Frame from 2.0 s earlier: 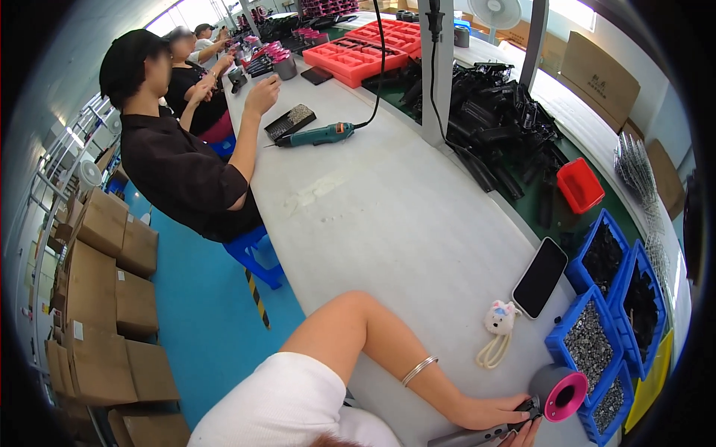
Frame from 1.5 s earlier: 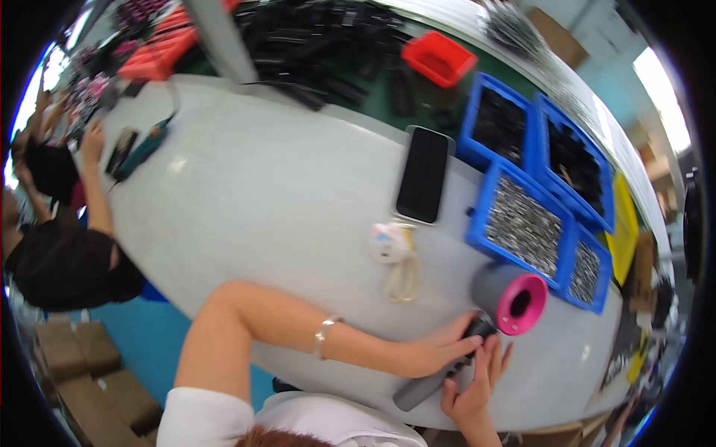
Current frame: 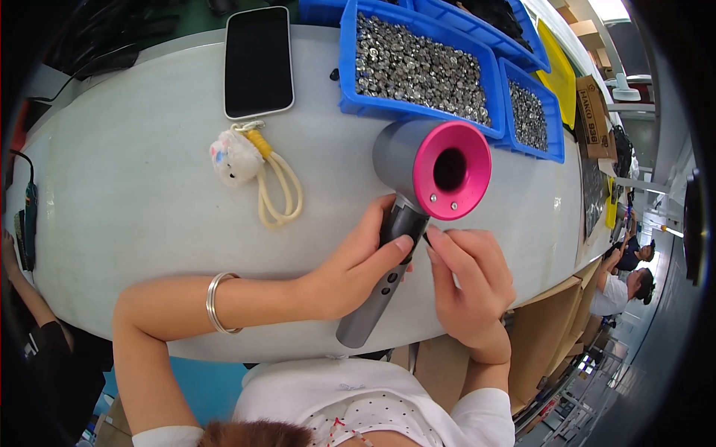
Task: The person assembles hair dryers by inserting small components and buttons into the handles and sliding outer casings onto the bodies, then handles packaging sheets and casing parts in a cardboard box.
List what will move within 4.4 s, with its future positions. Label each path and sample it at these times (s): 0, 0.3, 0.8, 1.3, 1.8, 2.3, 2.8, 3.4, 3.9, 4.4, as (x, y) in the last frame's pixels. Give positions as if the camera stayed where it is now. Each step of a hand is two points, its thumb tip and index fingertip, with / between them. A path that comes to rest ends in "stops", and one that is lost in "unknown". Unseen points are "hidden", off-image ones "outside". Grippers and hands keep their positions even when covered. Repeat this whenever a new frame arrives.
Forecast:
grey and pink hair dryer: (412, 203) (407, 202) (432, 235) (435, 274) (398, 222) (397, 224) (386, 224) (385, 225) (396, 227) (417, 221)
small black plastic component: (427, 238) (407, 244) hidden hidden hidden hidden hidden hidden hidden hidden
round silver button: hidden hidden hidden hidden hidden (441, 53) (445, 262) (408, 254) (400, 255) (430, 242)
left hand: (410, 244)/(407, 207) (396, 239)/(396, 194) (385, 164)/(415, 84) (475, 223)/(477, 200) (416, 143)/(430, 153) (413, 150)/(423, 166) (411, 162)/(421, 157) (424, 141)/(424, 162) (414, 151)/(419, 172) (413, 148)/(420, 160)
right hand: (432, 254)/(433, 233) (405, 263)/(416, 229) (387, 319)/(410, 278) (380, 308)/(386, 289) (431, 206)/(432, 182) (441, 50)/(448, 48) (437, 267)/(440, 253) (413, 280)/(402, 254) (520, 115)/(525, 104) (516, 101)/(518, 97)

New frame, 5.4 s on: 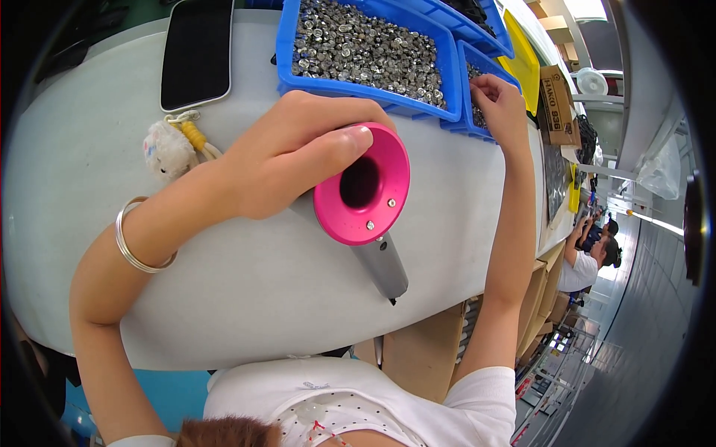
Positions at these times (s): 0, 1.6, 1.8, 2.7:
grey and pink hair dryer: (361, 215) (359, 205) (283, 188) (499, 154)
round silver button: (380, 238) hidden (366, 229) hidden
small silver button: (473, 86) (392, 230) (359, 234) hidden
left hand: (369, 138)/(379, 155) (385, 119)/(384, 139) (338, 132)/(350, 146) (152, 216)/(206, 179)
right hand: (471, 87)/(470, 85) (394, 257)/(403, 236) (364, 247)/(373, 229) (544, 180)/(528, 179)

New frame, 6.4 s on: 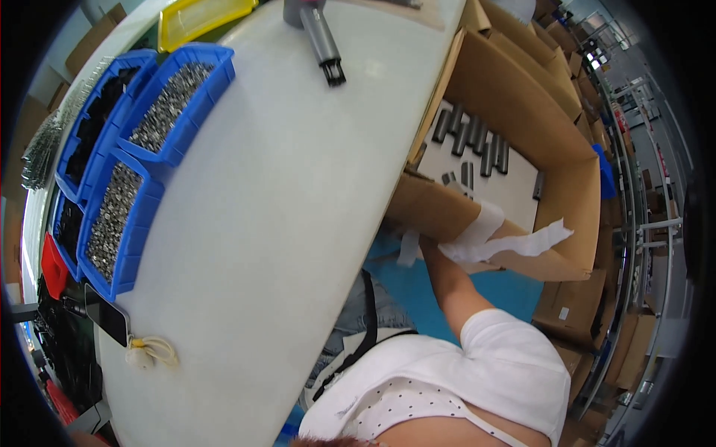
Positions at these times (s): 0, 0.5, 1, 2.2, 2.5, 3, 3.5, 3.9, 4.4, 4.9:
white paper strips: (483, 239) (478, 247) (478, 256) (456, 252) (434, 258) (432, 255) (426, 247) (426, 241) (423, 234) hidden
right hand: (409, 222)/(416, 213) (413, 229)/(418, 219) (397, 235)/(401, 224) (450, 237)/(456, 237) (450, 238)/(457, 239) (442, 263)/(436, 271) (434, 237)/(436, 230) (427, 232)/(430, 225) (419, 237)/(422, 227) (403, 274)/(401, 257)

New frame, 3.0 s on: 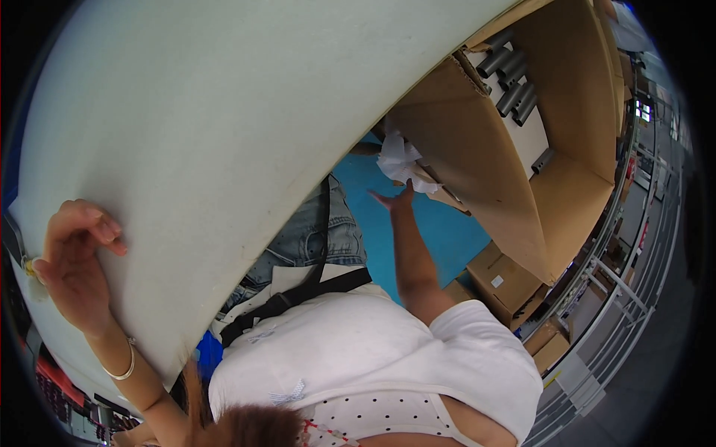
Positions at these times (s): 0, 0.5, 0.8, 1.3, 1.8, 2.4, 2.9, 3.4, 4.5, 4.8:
white paper strips: (403, 163) (399, 152) (401, 144) (405, 139) hidden hidden hidden hidden hidden hidden
large white printed sheet: (527, 136) (527, 136) (527, 136) (527, 136) (527, 136) (527, 136) (531, 137) (578, 97) hidden hidden
grey tubular handle casing: hidden hidden hidden hidden hidden (464, 107) (481, 95) hidden hidden hidden
grey tubular handle casing: (467, 100) (467, 100) (467, 100) (467, 100) (467, 100) (481, 105) (496, 107) hidden hidden hidden
left hand: (35, 270)/(94, 218) (36, 265)/(87, 214) (38, 258)/(85, 207) (58, 237)/(88, 203) (65, 269)/(82, 244) (85, 237)/(108, 224) (85, 244)/(107, 231) (88, 222)/(107, 217) (636, 184)/(586, 67) unknown
right hand: (410, 178)/(399, 182) (414, 146)/(418, 139) (406, 136)/(412, 129) (399, 140)/(407, 130) (363, 172)/(369, 152) (449, 129)/(444, 126) (431, 123)/(431, 96) (576, 130)/(580, 127) (528, 224)/(537, 207) (531, 219)/(533, 185)

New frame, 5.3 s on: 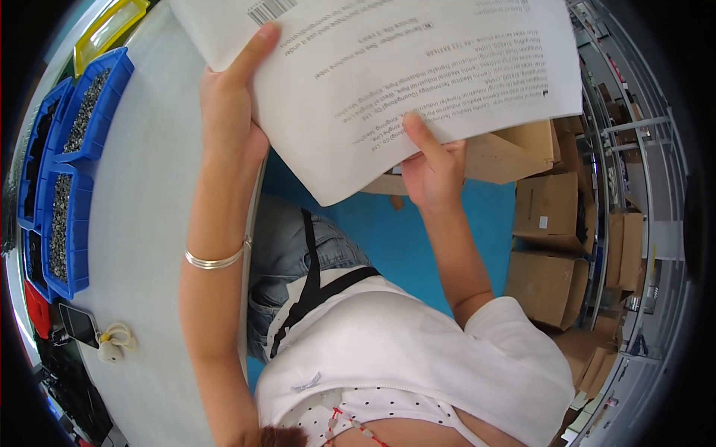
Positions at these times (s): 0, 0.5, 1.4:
large white printed sheet: (380, 67) (489, 114) (432, 209)
left hand: (273, 26)/(279, 28) (226, 39)/(264, 32) (263, 72)/(280, 71)
right hand: (411, 118)/(419, 86) (521, 173)/(517, 160) (474, 233)/(474, 228)

